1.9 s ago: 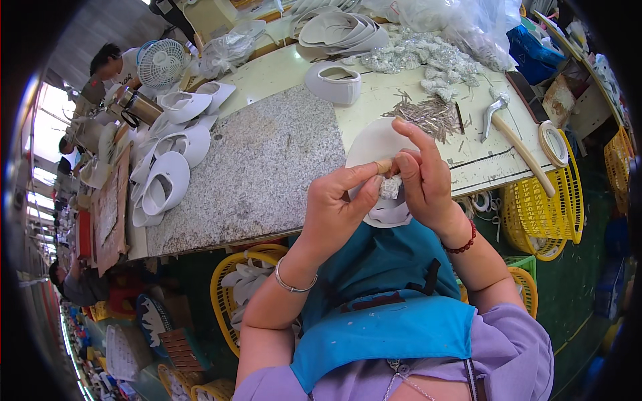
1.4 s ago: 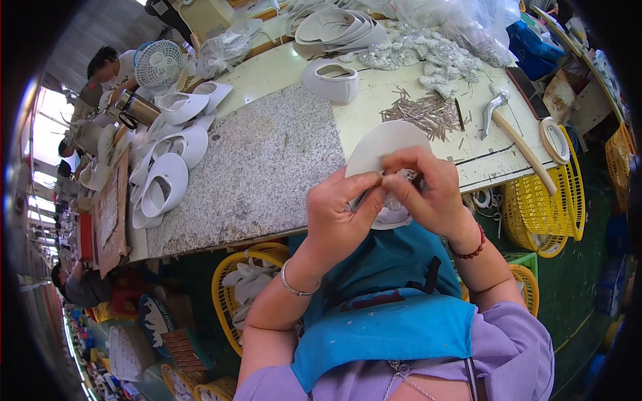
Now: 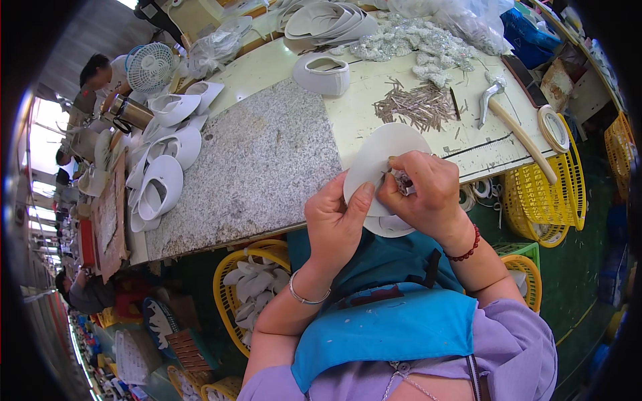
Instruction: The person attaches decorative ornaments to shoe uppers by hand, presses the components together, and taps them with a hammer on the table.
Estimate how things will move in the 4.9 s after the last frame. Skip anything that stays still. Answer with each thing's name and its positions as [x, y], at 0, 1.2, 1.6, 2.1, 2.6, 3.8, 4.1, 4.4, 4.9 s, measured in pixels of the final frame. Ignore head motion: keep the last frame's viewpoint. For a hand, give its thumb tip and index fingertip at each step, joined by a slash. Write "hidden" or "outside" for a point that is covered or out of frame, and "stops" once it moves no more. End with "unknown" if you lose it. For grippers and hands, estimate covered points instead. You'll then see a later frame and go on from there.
white shoe upper: [386, 177] [403, 169] [402, 166] [397, 169] [397, 172] [402, 167] [397, 170] stops
left hand: [370, 186]/[370, 167] [382, 208]/[385, 175] [373, 200]/[375, 171] [369, 200]/[374, 169] [374, 201]/[381, 177] [378, 208]/[378, 168] [377, 203]/[374, 166] [373, 200]/[377, 174] [364, 191]/[372, 165]
right hand: [392, 174]/[401, 172] [388, 177]/[400, 174] [390, 176]/[402, 174] [398, 170]/[400, 161] [402, 171]/[404, 164] [394, 177]/[399, 168] [387, 178]/[392, 164] [392, 171]/[395, 160] [395, 173]/[398, 165]

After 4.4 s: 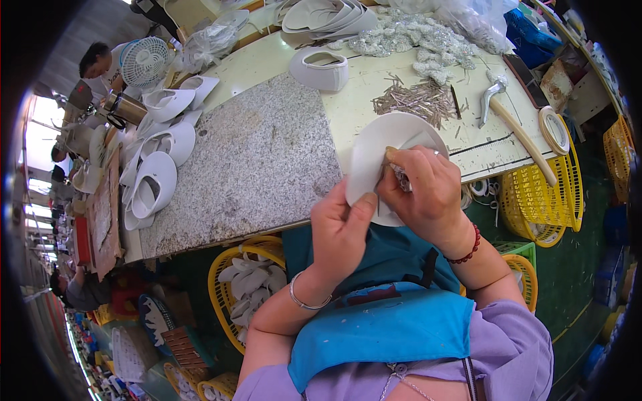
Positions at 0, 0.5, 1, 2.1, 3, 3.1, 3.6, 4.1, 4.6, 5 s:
white shoe upper: [394, 167] [391, 171] [393, 171] [408, 158] [420, 136] [419, 139] [410, 142] [408, 144] [408, 149] [404, 161]
left hand: [371, 200]/[375, 173] [361, 191]/[370, 164] [364, 192]/[371, 167] [389, 212]/[385, 172] [402, 196]/[392, 147] [402, 200]/[393, 150] [392, 197]/[379, 148] [393, 199]/[382, 149] [389, 206]/[371, 152] [390, 217]/[366, 166]
right hand: [390, 170]/[394, 159] [393, 172]/[397, 164] [393, 172]/[399, 161] [392, 172]/[398, 153] [404, 153]/[411, 144] [405, 151]/[412, 143] [400, 157]/[405, 147] [403, 156]/[406, 142] [402, 168]/[405, 152] [388, 174]/[394, 156]

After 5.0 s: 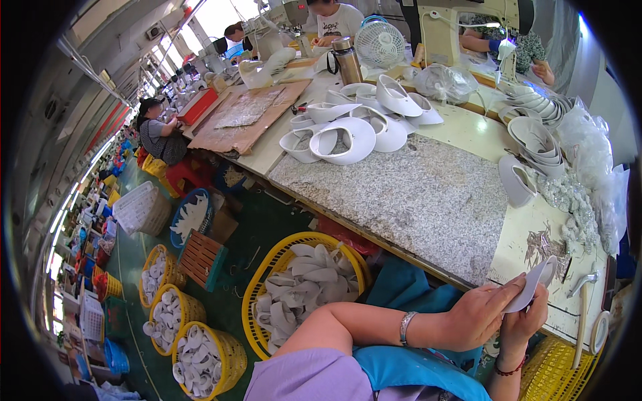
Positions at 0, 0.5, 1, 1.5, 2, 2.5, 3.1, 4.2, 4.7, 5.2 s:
white shoe upper: [533, 284] [528, 274] [508, 279] [504, 284] [504, 281] [509, 282] [517, 283] [511, 281] [513, 288] [513, 292]
left hand: [500, 312]/[521, 272] [499, 303]/[514, 271] [488, 284]/[497, 272] [487, 275]/[498, 270] [482, 270]/[493, 267] [488, 280]/[498, 272] [492, 299]/[500, 280] [491, 288]/[502, 273] [499, 293]/[505, 278] [502, 291]/[507, 282]
right hand: [515, 285]/[527, 277] [513, 283]/[521, 275] [501, 281]/[511, 271] [503, 289]/[514, 280] [502, 286]/[513, 276] [502, 281]/[514, 274] [501, 286]/[514, 277] [506, 293]/[516, 273] [507, 294]/[516, 288] [505, 298]/[517, 293]

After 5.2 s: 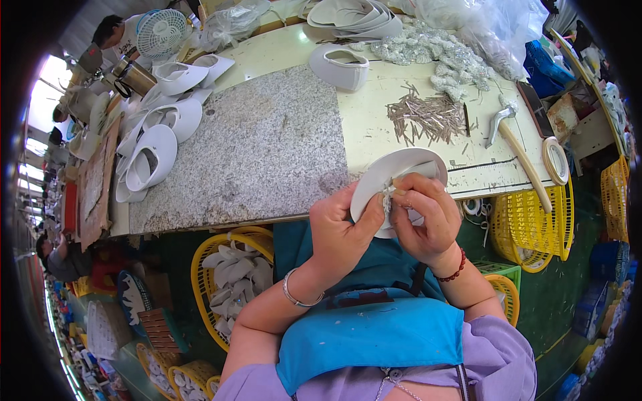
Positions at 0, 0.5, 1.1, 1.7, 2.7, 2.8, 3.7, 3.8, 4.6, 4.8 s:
white shoe upper: [398, 188] [399, 190] [399, 188] [400, 189] [402, 191] [402, 191] [410, 202] [409, 204] [412, 203] [411, 210]
silver bow ornament: [388, 200] [390, 203] [391, 200] [390, 201] [409, 207] [409, 207] [416, 215] [415, 216] [405, 220] [404, 224]
left hand: [381, 197]/[383, 182] [382, 198]/[385, 187] [383, 196]/[387, 177] [382, 194]/[388, 180] [395, 201]/[399, 181] [395, 202]/[399, 181] [400, 207]/[406, 186] [398, 207]/[404, 186] [397, 207]/[407, 185] [395, 211]/[407, 193]
right hand: [396, 198]/[400, 190] [397, 199]/[403, 190] [399, 198]/[403, 189] [399, 200]/[403, 191] [417, 198]/[417, 189] [417, 198]/[417, 189] [419, 201]/[418, 195] [417, 203]/[418, 197] [411, 210]/[423, 194] [423, 208]/[451, 166]

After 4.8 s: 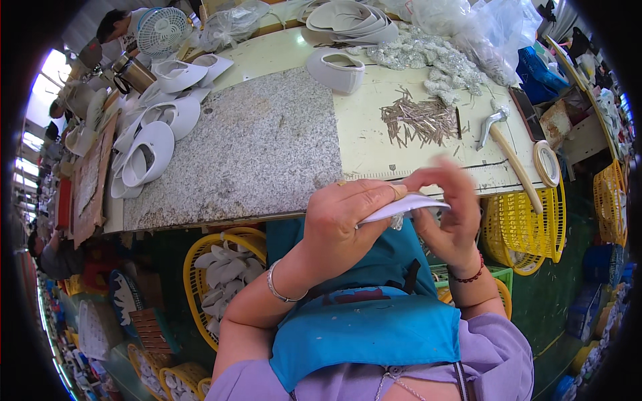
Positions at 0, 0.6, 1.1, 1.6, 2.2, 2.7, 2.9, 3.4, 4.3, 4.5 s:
white shoe upper: [403, 207] [398, 208] [403, 204] [389, 167] [292, 164] [290, 165] stops
wooden-handled hammer: [512, 155] [512, 155] [512, 155] [512, 155] [511, 140] [367, 191] [366, 189] [353, 178] [372, 167] [359, 180]
left hand: [388, 208]/[399, 190] [384, 207]/[392, 189] [393, 221]/[398, 191] [369, 195]/[383, 174] [293, 202]/[287, 176] [301, 205]/[296, 180] [303, 204]/[297, 180] [305, 205]/[300, 182] [305, 204]/[298, 179] [305, 201]/[299, 175]
right hand: [416, 205]/[443, 164] [403, 209]/[404, 188] [406, 205]/[409, 185] [449, 166]/[455, 141] [508, 131]/[502, 125] [361, 159]/[351, 178] [356, 160]/[349, 179] [343, 179]/[347, 164] [348, 179]/[350, 168] [347, 185]/[348, 172]

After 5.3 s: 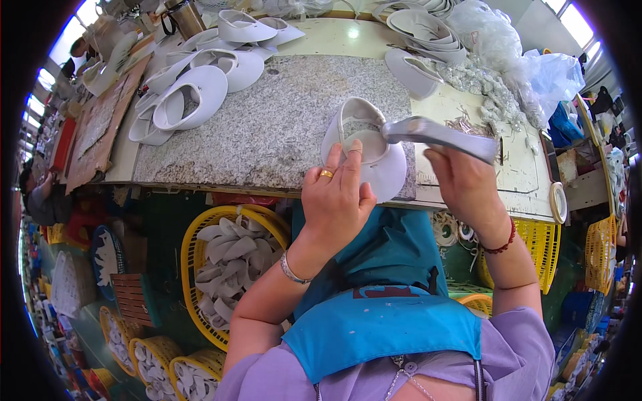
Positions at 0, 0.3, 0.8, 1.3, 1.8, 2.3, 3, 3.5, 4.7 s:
white shoe upper: [364, 149] [368, 147] [254, 60] [257, 64] stops
wooden-handled hammer: [444, 155] [424, 168] [526, 187] [533, 205] stops
white shoe upper: [414, 73] [414, 73] [414, 73] [414, 76] [370, 109] [362, 112] stops
silver bow ornament: hidden hidden [502, 123] [502, 123] [502, 123] [502, 123] [499, 123] [488, 132] [471, 162]
left hand: [359, 184]/[358, 148] [366, 188]/[370, 151] [280, 83]/[274, 61] [416, 101]/[424, 78] [356, 142]/[367, 124] [483, 158]/[483, 146] [484, 124]/[483, 117] [478, 128]/[479, 115] [453, 158]/[453, 147]
right hand: [420, 163]/[423, 150] [416, 180]/[415, 164] [519, 185]/[521, 180] [525, 189]/[531, 183] [513, 176]/[520, 168] [486, 155]/[490, 157] [492, 155]/[494, 154] [495, 160]/[494, 153] [467, 177]/[465, 170]

